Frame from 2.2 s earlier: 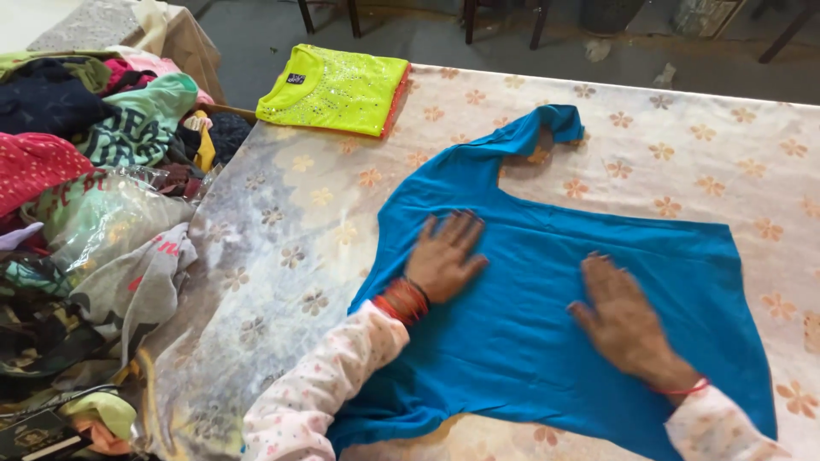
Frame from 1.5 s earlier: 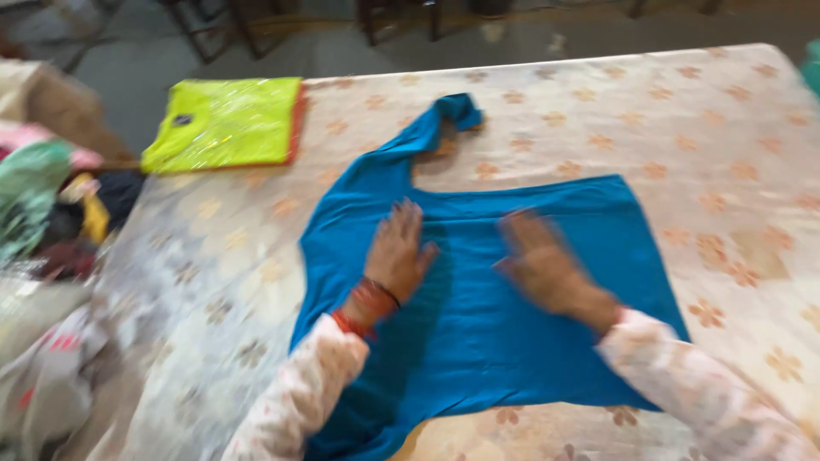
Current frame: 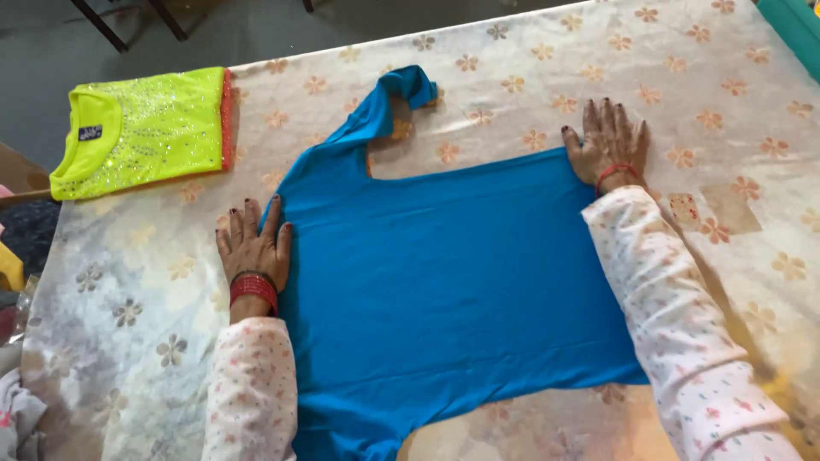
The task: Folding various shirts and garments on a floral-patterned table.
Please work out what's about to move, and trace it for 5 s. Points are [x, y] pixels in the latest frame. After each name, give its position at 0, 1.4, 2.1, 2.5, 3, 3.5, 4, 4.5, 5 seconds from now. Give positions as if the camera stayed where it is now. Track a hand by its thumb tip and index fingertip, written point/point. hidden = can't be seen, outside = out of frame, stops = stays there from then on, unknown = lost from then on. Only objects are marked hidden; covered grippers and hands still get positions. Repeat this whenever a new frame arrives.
blue long-sleeved shirt: [429, 275] [429, 275] [429, 275] [429, 275] [429, 275] [429, 275] [429, 275] [464, 282] [471, 279]
left hand: [290, 225]/[276, 197] [447, 275]/[433, 229] [334, 210]/[309, 170] [428, 366]/[409, 313] [283, 376]/[258, 338] [465, 401]/[464, 347] [448, 448]/[447, 420] [466, 434]/[470, 417] [470, 411]/[465, 407]
right hand: [568, 131]/[593, 99] [469, 289]/[463, 241] [561, 177]/[590, 143] [485, 375]/[471, 319] [626, 322]/[639, 272] [514, 394]/[512, 324] [645, 413]/[659, 356] [697, 392]/[710, 375] [735, 380]/[754, 379]

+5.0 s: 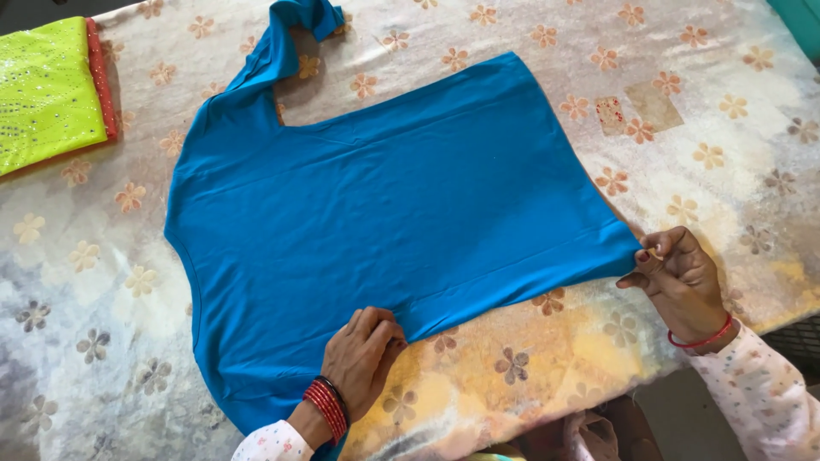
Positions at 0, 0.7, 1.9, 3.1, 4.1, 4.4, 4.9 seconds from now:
blue long-sleeved shirt: [378, 211] [372, 209] [368, 210] [362, 215] [361, 220] [357, 223] [359, 226]
left hand: [403, 342]/[397, 340] [391, 307]/[382, 307] [411, 309]/[401, 303] [434, 311]/[430, 303] [446, 333]/[450, 316] [449, 332]/[450, 319] [449, 334]/[452, 323]
right hand: [646, 256]/[661, 252] [618, 238]/[625, 231] [545, 258]/[535, 249] [569, 285]/[570, 270] [459, 116]/[457, 109] [416, 100]/[415, 97] [412, 101]/[411, 94]

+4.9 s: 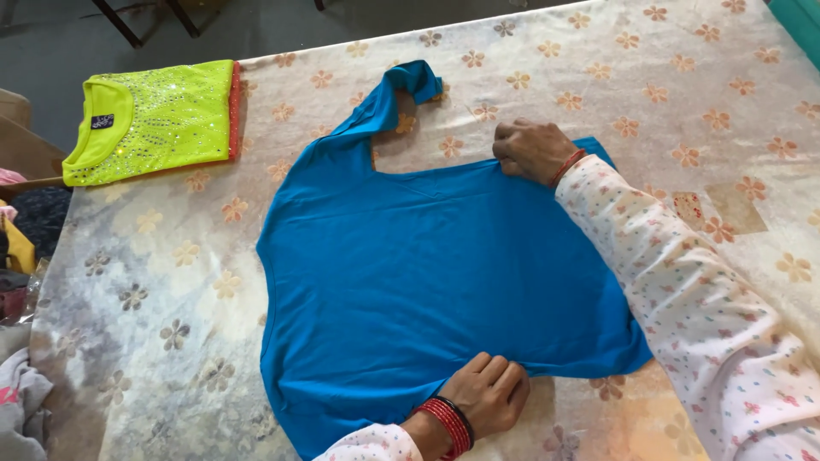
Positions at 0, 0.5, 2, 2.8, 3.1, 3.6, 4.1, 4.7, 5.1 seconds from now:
blue long-sleeved shirt: [433, 265] [430, 259] [455, 264] [456, 256] [450, 255] [457, 261] [465, 260] stops
left hand: [511, 387]/[515, 376] [515, 384]/[517, 370] [627, 372]/[619, 370] [644, 378]/[643, 363] [664, 349]/[658, 341] [681, 374]/[679, 371] [616, 334]/[613, 334] [440, 166]/[445, 142] [481, 202]/[487, 170]
right hand: [502, 161]/[501, 155] [499, 135]/[503, 132] [559, 148]/[558, 142] [563, 127]/[566, 123] [577, 144]/[576, 115] [578, 126]/[579, 116] [584, 145]/[585, 124] [599, 173]/[621, 136] [521, 193]/[519, 154]

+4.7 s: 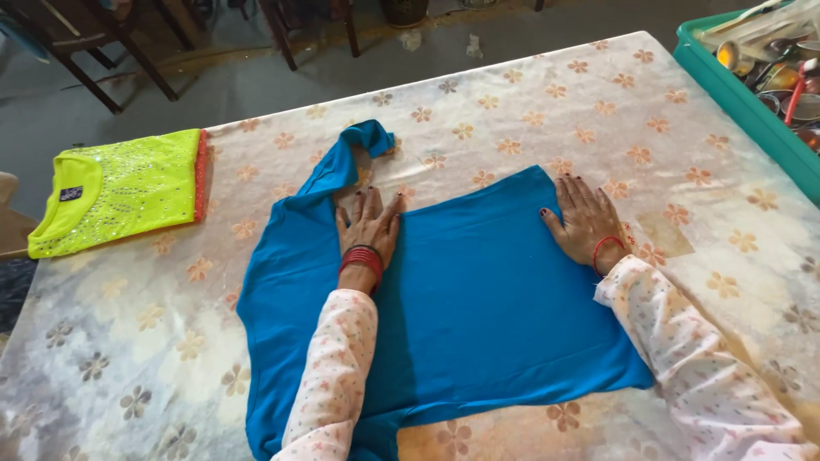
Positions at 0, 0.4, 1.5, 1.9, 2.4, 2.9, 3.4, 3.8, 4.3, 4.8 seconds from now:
blue long-sleeved shirt: [429, 295] [429, 295] [429, 295] [436, 315] [409, 335] stops
left hand: [396, 217]/[399, 194] [436, 249]/[440, 217] outside outside [396, 433]/[363, 376] [264, 451]/[235, 412] outside/[220, 421] [302, 412]/[286, 368] [304, 355]/[282, 312] [262, 265]/[241, 242]
right hand: [545, 213]/[561, 177] [474, 237]/[469, 201] [590, 382]/[567, 330] [512, 384]/[481, 338] [436, 413]/[410, 357] [578, 320]/[588, 270] [561, 320]/[569, 270] [510, 325]/[502, 278] [513, 289]/[524, 239] [503, 192]/[517, 159]

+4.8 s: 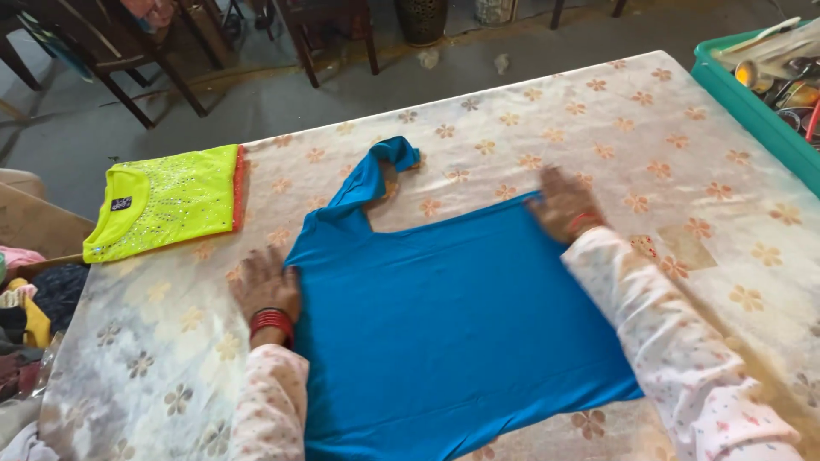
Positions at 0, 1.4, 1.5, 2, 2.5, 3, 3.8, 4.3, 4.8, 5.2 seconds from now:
blue long-sleeved shirt: [442, 320] [442, 320] [442, 320] [450, 316] [453, 310] [448, 305] [436, 291] stops
left hand: [296, 267]/[276, 246] outside outside outside outside outside [299, 399]/[283, 387] [293, 433]/[283, 427] [284, 417]/[287, 416] [286, 417]/[286, 417]
right hand: [526, 203]/[539, 172] [630, 390]/[638, 332] [630, 406]/[631, 357] [664, 398]/[649, 378] [671, 380]/[653, 365] [684, 360]/[668, 346] [604, 302]/[627, 280] [635, 309]/[635, 302] [656, 293]/[646, 289] [657, 303]/[645, 298]

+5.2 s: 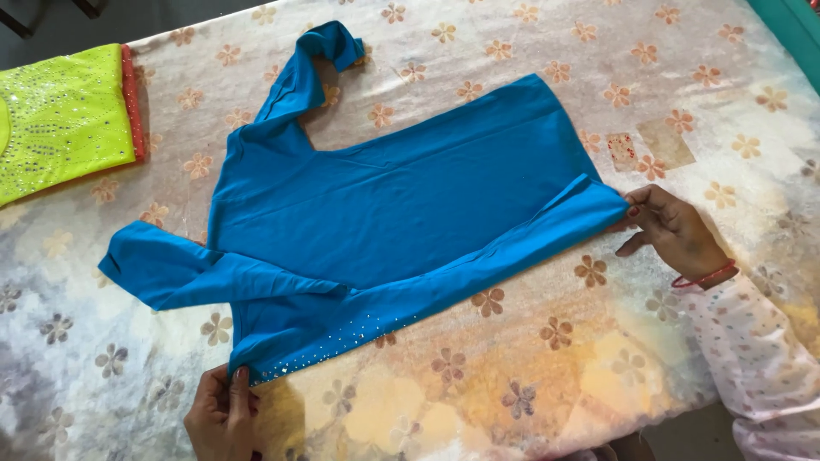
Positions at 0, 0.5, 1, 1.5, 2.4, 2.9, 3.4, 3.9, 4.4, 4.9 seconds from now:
blue long-sleeved shirt: [391, 220] [401, 220] [398, 219] [408, 217] [391, 224] stops
left hand: [243, 372]/[243, 371] [253, 370]/[247, 362] [240, 387]/[242, 385] [257, 396]/[240, 371] [362, 290]/[363, 287] [373, 305]/[358, 298] [394, 300]/[399, 277] [446, 353]/[452, 296] [329, 391]/[291, 342] [333, 357]/[312, 328]
right hand: [632, 214]/[619, 210] [603, 211]/[616, 191] unknown

